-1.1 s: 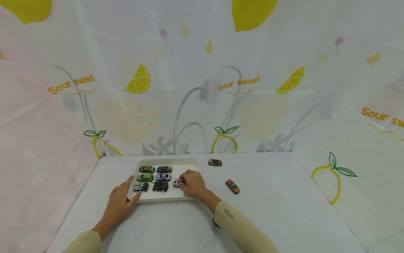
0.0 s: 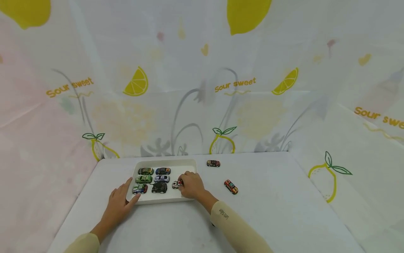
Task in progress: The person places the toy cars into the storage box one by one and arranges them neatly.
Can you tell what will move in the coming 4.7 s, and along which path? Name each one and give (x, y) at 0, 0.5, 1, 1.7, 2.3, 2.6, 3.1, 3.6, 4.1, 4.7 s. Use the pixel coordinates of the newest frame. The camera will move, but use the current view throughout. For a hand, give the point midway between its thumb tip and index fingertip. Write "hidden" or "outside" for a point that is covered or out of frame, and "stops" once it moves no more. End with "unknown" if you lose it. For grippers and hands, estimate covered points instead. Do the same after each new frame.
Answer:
right hand: (176, 185) (178, 184) (176, 184) (177, 185) (173, 182) (173, 177) (176, 170) (196, 166) (221, 165) (230, 171)

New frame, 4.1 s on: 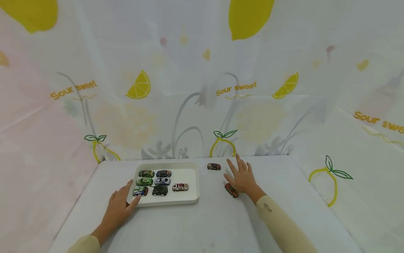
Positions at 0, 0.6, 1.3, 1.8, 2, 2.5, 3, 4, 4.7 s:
orange and red toy car: (232, 190) (232, 190) (231, 189) (230, 188) (228, 187) (219, 173) (212, 173) (216, 181) (206, 166)
right hand: (222, 167) (231, 174) (228, 186) (227, 189) (226, 190) (216, 176) (207, 175) (212, 183) (202, 169)

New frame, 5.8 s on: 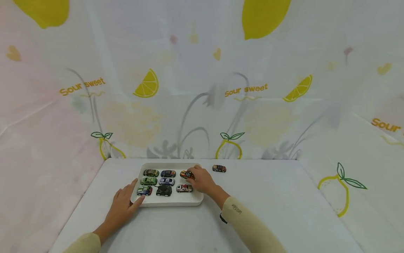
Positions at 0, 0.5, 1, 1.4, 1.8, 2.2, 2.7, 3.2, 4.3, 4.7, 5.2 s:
right hand: (183, 176) (182, 177) (180, 176) (180, 176) (180, 176) (180, 178) (181, 178) (182, 179) (182, 179) (180, 172) (209, 162)

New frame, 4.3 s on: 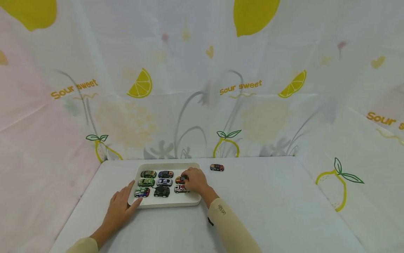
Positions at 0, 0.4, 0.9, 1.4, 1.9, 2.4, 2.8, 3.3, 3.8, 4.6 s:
black and red toy car: (217, 167) (217, 167) (217, 167) (217, 167) (217, 167) (215, 168) (213, 170) (212, 170) (211, 169) (207, 162)
right hand: (179, 179) (178, 173) (206, 162) (219, 164) (218, 166) (211, 169) (210, 172) (210, 171) (209, 172) (204, 164)

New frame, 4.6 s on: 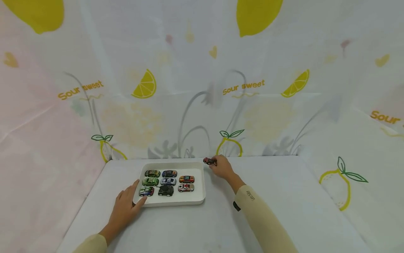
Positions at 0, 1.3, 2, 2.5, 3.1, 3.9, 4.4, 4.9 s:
black and red toy car: (210, 162) (193, 164) (188, 167) (188, 168) stops
right hand: (207, 163) (189, 166) (184, 168) stops

